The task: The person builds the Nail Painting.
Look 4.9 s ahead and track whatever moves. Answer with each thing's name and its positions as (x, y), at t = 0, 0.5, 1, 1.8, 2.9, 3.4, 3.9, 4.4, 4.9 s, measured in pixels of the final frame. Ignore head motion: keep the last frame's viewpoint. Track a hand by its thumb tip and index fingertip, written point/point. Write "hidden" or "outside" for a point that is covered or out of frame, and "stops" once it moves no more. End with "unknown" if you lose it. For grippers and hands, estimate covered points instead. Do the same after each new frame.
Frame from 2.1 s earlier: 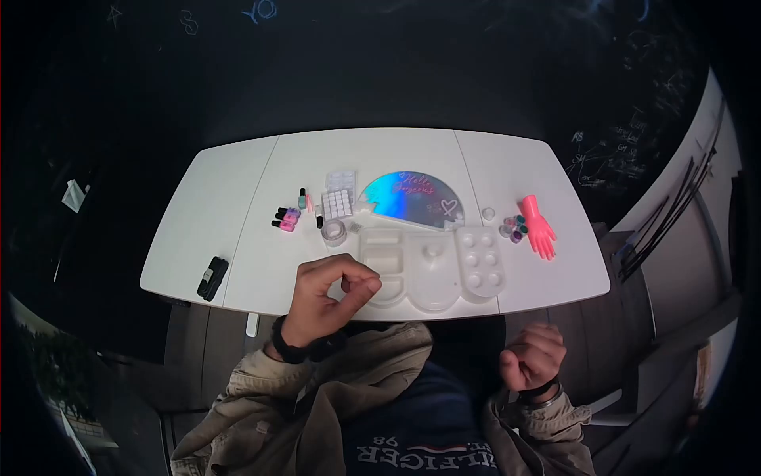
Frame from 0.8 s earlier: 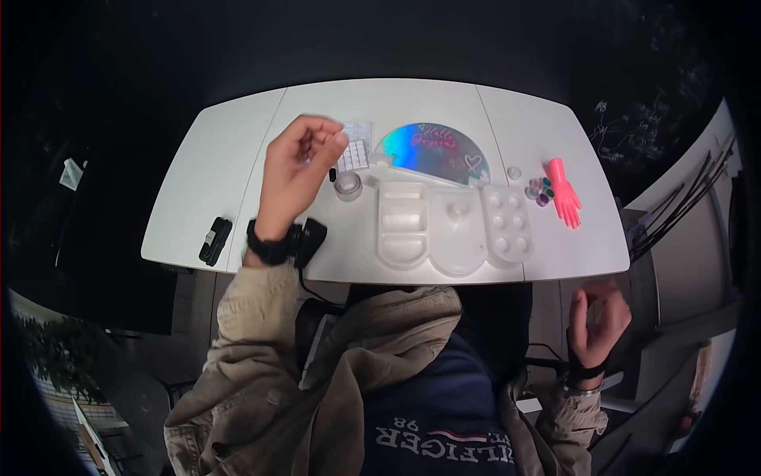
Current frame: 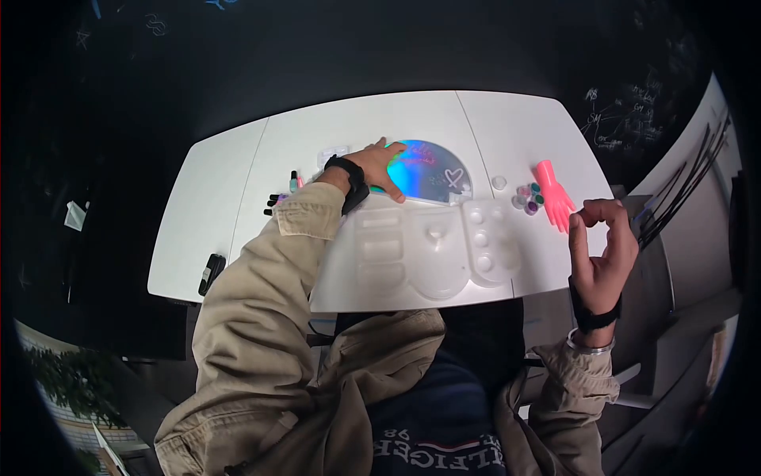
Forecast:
holographic semicircular backdrop: (422, 171) (426, 160) (485, 185) (502, 161) (503, 194) (482, 194) (467, 191) (474, 203) (483, 198)
white compartment tray: (436, 248) (436, 248) (436, 248) (444, 248) (431, 235) (427, 234) (428, 233) (431, 234) (440, 233)
left hand: (396, 200)/(399, 148) (395, 158)/(388, 115) (433, 159)/(431, 150) (448, 253)/(450, 223) (425, 239)/(435, 205) (420, 265)/(426, 237) (416, 262)/(416, 249) (418, 269)/(412, 247) (401, 259)/(410, 226)
right hand: (577, 216)/(587, 209) (569, 215)/(580, 209) (540, 211)/(557, 183) (557, 195)/(564, 185) (516, 220)/(532, 215) (493, 232)/(508, 188) (482, 236)/(489, 176) (535, 203)/(550, 173) (555, 222)/(567, 205)

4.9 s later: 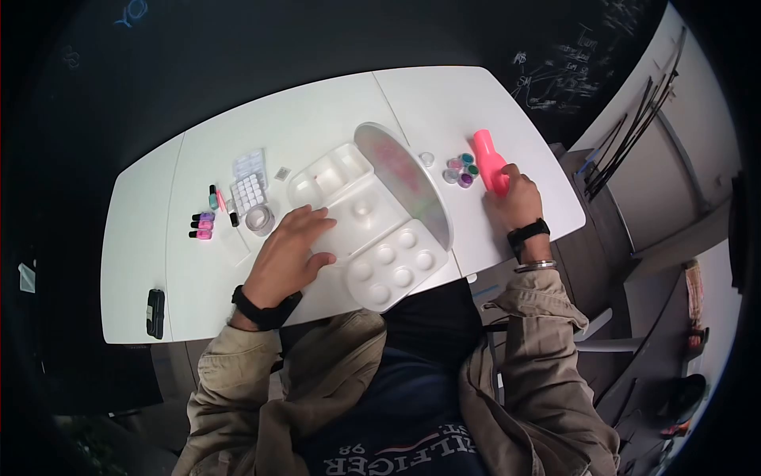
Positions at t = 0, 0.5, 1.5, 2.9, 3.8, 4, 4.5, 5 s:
holographic semicircular backdrop: (405, 180) (364, 144) (357, 158) (336, 162) stops
white compartment tray: (366, 224) (373, 212) (376, 214) (354, 234) stops
pink practice hand: (491, 165) (473, 145) (376, 211) (356, 224) stops
purple glitter pot: (466, 180) (466, 180) hidden hidden (458, 185) (416, 201) (399, 199) (387, 196)
left hand: (329, 260)/(331, 223) (368, 259)/(359, 232) (364, 275)/(374, 260) (341, 290)/(337, 274) (315, 274)/(317, 261) stops
right hand: (491, 190)/(502, 171) (513, 171)/(505, 135) (393, 252)/(394, 198) (451, 190)/(455, 167) (460, 191)/(462, 183) (426, 209)/(423, 193) (420, 210)/(404, 198) (421, 219)/(392, 198)

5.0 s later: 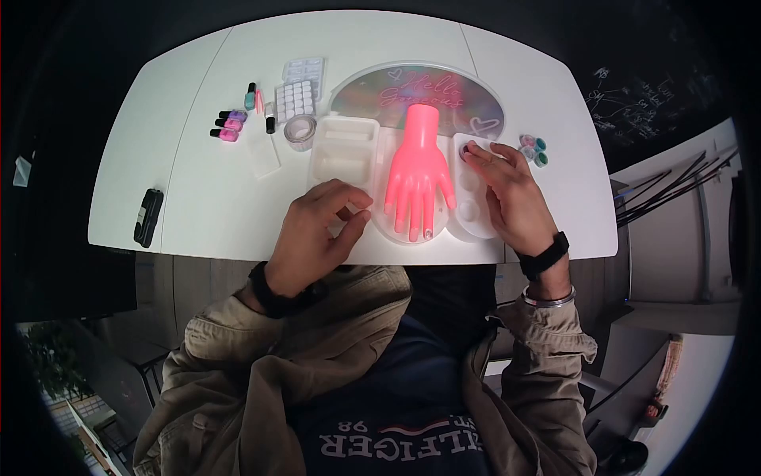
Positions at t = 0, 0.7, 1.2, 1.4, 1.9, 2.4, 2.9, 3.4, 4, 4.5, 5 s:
green glitter pot: (541, 158) (541, 158) (538, 171) (540, 164) (520, 156) (475, 183) (468, 181) stops
teal glitter pot: (539, 144) (539, 144) (539, 144) (539, 144) (539, 144) (539, 144) (539, 144) (539, 144) (536, 163) (531, 175) (501, 188)
left hand: (363, 216)/(364, 205) (346, 206)/(353, 198) (346, 204)/(345, 194) stops
right hand: (491, 190)/(470, 157) (549, 170)/(545, 136) (543, 179)/(541, 166) (540, 173)/(542, 156) (525, 170)/(530, 138) (483, 196)/(480, 172) (478, 194)/(475, 185) (548, 171)/(545, 141) (541, 177)/(542, 167) (531, 182)/(531, 170) (502, 196)/(503, 181)

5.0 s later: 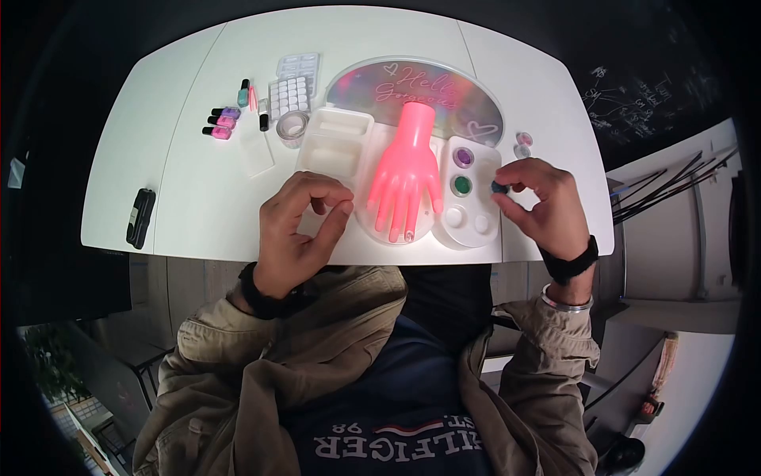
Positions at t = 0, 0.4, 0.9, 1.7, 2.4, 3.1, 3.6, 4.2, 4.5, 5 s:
teal glitter pot: (499, 187) (486, 192) stops
pink glitter pot: (524, 139) (524, 139) (524, 139) (521, 162) (521, 165) (485, 165) (488, 165) (486, 161) (488, 150) (488, 150)
silver glitter pot: (522, 151) (522, 151) (522, 151) (520, 170) (522, 178) (496, 180) (492, 185) (491, 179) (478, 191) (469, 202)
right hand: (501, 196)/(502, 180) (490, 202)/(492, 192) (532, 169)/(526, 144) (519, 177)/(522, 155) (517, 188)/(517, 169) (494, 190)/(495, 166) (490, 197)/(491, 171) (487, 193)/(489, 169) (475, 206)/(473, 181) (463, 220)/(471, 207)

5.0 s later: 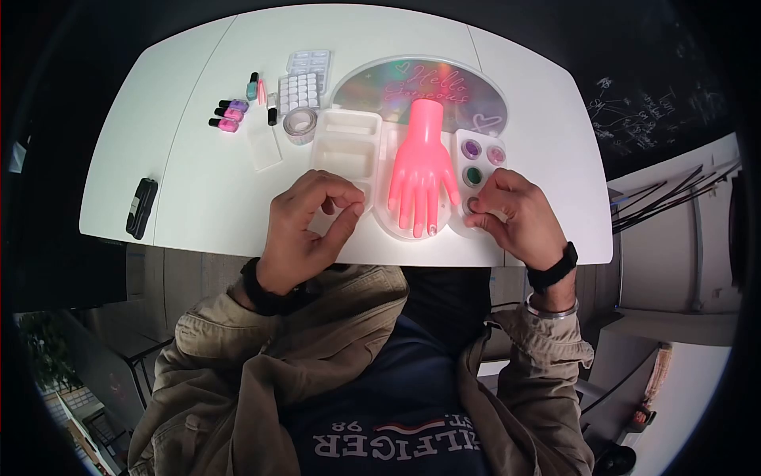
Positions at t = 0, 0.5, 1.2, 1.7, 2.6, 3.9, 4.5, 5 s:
small white pot: hidden hidden (522, 155) (500, 209) (527, 221) stops
round clear jar: (301, 125) (301, 125) (301, 125) (301, 125) (301, 125) (395, 175) (397, 176) (386, 174)
left hand: (356, 207)/(356, 198) (354, 210)/(355, 201) (342, 211)/(339, 202) (339, 212)/(338, 197) (335, 188)/(335, 160) (392, 194)/(418, 177) (398, 188)/(414, 174) (386, 171)/(399, 160)
right hand: (469, 222)/(477, 209) (529, 158)/(534, 133) (519, 158)/(519, 148) (503, 224)/(503, 212) (541, 262)/(545, 252) (524, 272)/(529, 269) stops

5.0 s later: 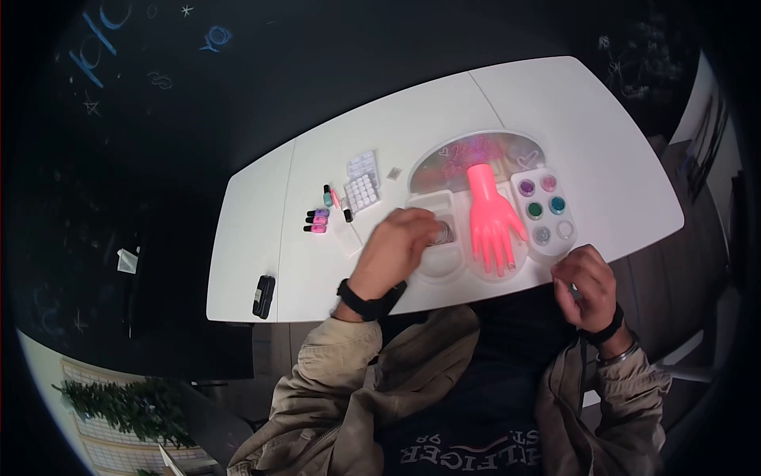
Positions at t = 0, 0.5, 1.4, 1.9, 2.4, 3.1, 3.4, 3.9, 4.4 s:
case of white nail tips: (361, 193) (366, 188) (378, 181) (381, 166) (430, 203) stops
case of clear nail tips: (361, 165) (361, 165) (361, 165) (361, 165) (361, 165) (399, 161) (403, 161) (371, 159) (376, 184)
left hand: (427, 234)/(434, 223) (369, 192)/(358, 177) (365, 184)/(362, 170) (364, 177)/(351, 167) (411, 206)/(413, 196) (386, 178)/(387, 148) (391, 183)/(395, 149) (381, 176)/(354, 155) (367, 192)/(352, 186)

